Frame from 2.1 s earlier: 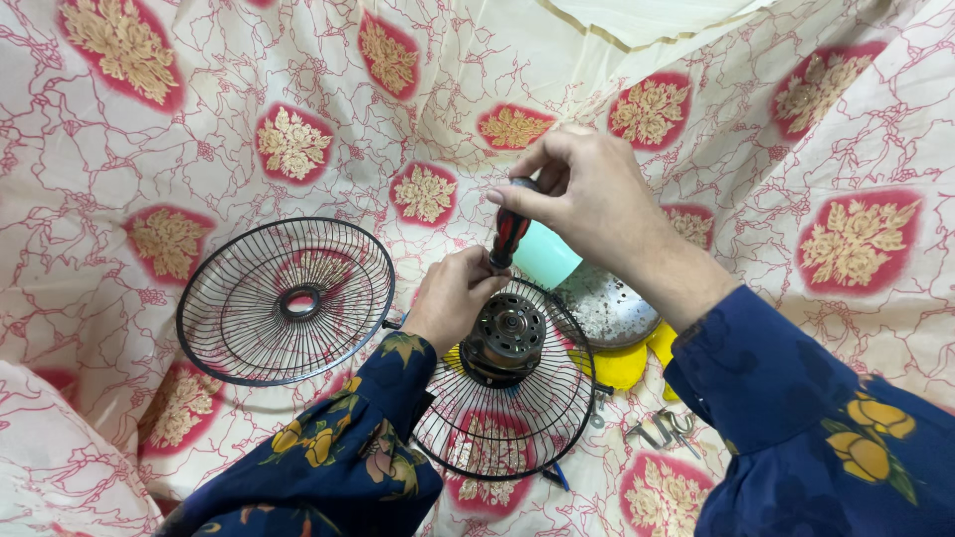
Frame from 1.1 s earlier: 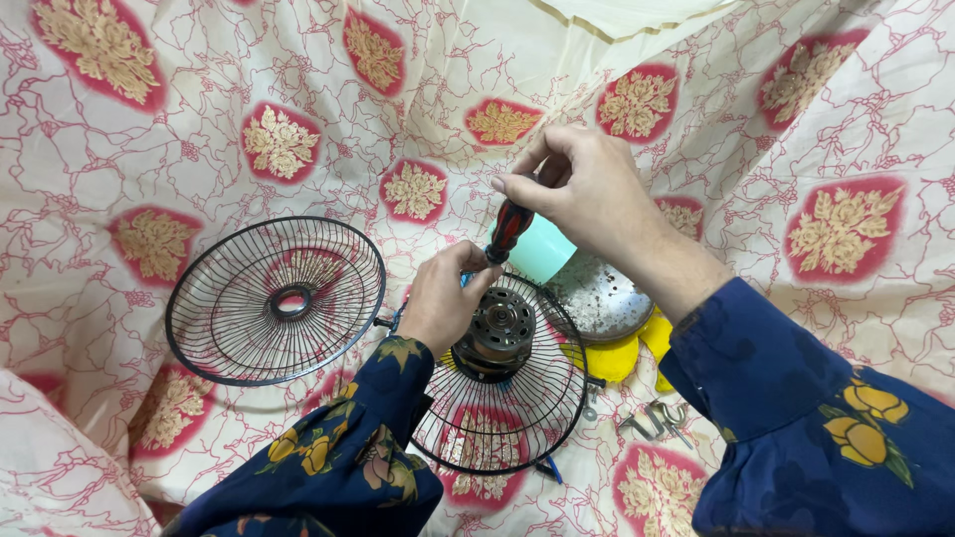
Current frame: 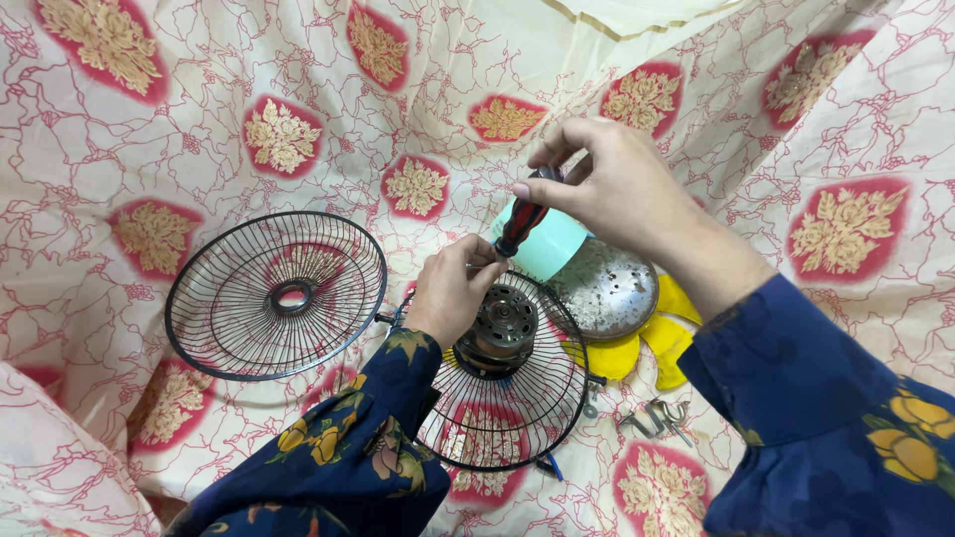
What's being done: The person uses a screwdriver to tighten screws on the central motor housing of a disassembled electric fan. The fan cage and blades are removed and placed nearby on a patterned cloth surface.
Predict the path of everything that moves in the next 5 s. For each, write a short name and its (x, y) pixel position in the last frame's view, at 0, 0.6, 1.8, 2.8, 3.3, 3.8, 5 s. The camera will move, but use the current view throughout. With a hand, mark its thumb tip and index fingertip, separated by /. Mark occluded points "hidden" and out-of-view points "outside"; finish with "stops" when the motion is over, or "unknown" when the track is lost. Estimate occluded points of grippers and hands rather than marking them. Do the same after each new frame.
red and black screwdriver: (515, 231) (512, 234) (509, 233) (511, 235) (512, 232) (503, 221) (496, 225)
left hand: (502, 264)/(494, 259) (500, 270)/(496, 260) (496, 268)/(486, 258) (500, 268)/(490, 266) (513, 326)/(447, 251) (514, 322)/(467, 301) (511, 320)/(467, 300)
right hand: (523, 191)/(541, 168) (528, 186)/(513, 172) (518, 183)/(539, 175) (515, 180)/(548, 174) (513, 173)/(544, 175) (522, 163)/(506, 145) (501, 154)/(487, 158)

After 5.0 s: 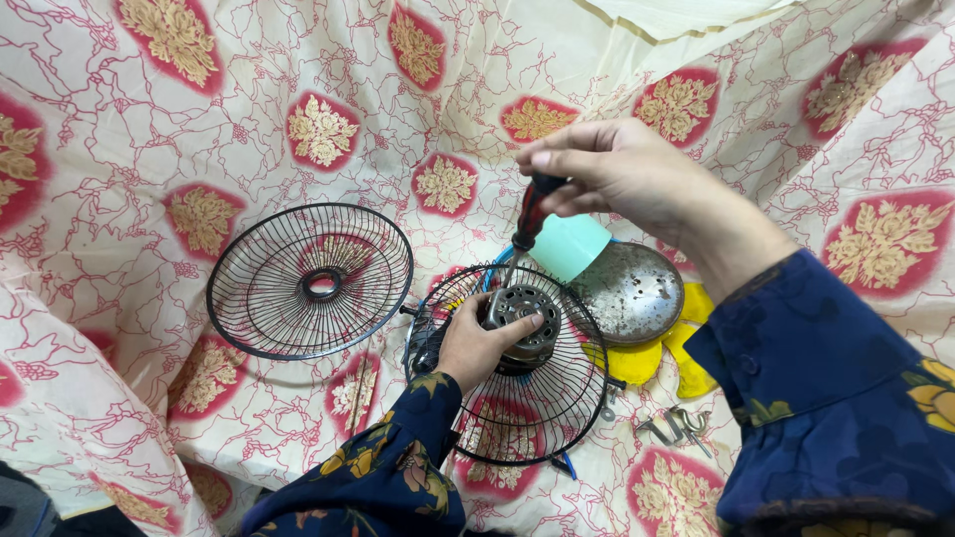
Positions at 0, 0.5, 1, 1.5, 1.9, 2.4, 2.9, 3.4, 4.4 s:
red and black screwdriver: (528, 228) (532, 229) (536, 228) (530, 233) (528, 226) (528, 232) (518, 234) stops
right hand: (538, 156)/(523, 159) (521, 167)/(534, 174) (533, 157)/(556, 151) (537, 177)/(570, 180) (544, 161)/(525, 153) (527, 157)/(527, 169) (510, 175)/(521, 170) (508, 188)/(544, 176) (517, 172)/(509, 169)

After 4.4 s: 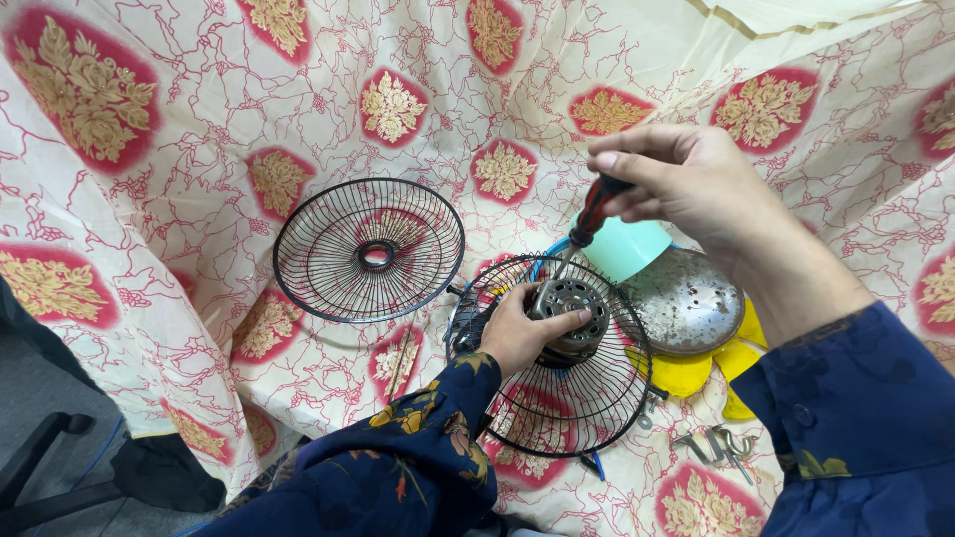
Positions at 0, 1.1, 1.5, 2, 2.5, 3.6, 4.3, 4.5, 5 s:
red and black screwdriver: (588, 224) (598, 228) (588, 216) (604, 227) (613, 231) (580, 220) (592, 222) (604, 225) (595, 226)
right hand: (604, 159)/(594, 155) (604, 160)/(625, 157) (612, 159)/(605, 140) (625, 146)/(619, 164) (621, 160)/(642, 149) (583, 165)/(625, 161) (607, 162)/(610, 152) (608, 163)/(633, 164) (603, 161)/(645, 171)

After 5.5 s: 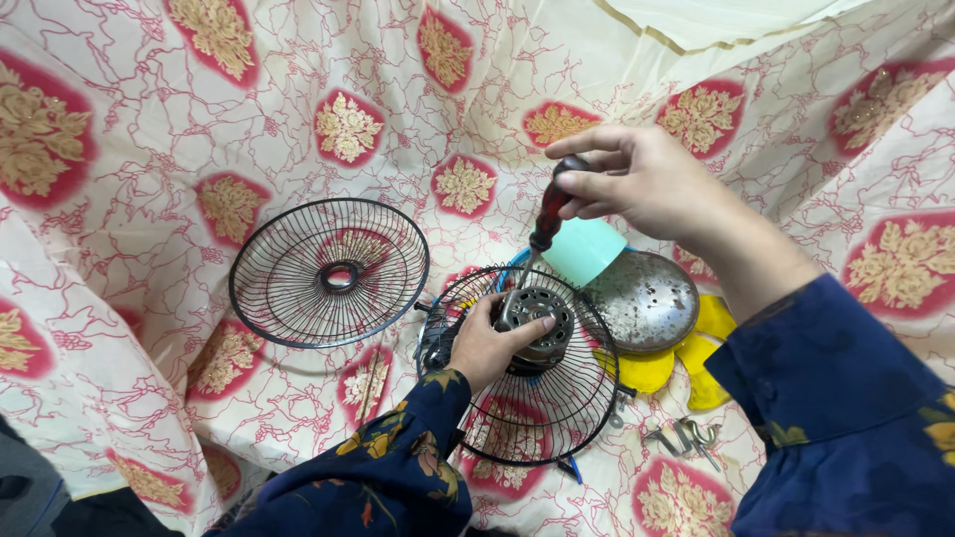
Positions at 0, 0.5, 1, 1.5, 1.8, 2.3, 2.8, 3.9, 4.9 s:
red and black screwdriver: (546, 227) (550, 229) (561, 235) (558, 241) (544, 235) (554, 246) (563, 243) (543, 230) (572, 241)
right hand: (562, 176)/(551, 159) (566, 166)/(552, 160) (558, 172)/(566, 179) (570, 179)/(605, 182) (557, 178)/(548, 165) (539, 190)/(569, 201) (568, 177)/(602, 183) (559, 186)/(549, 165) (573, 183)/(597, 179)

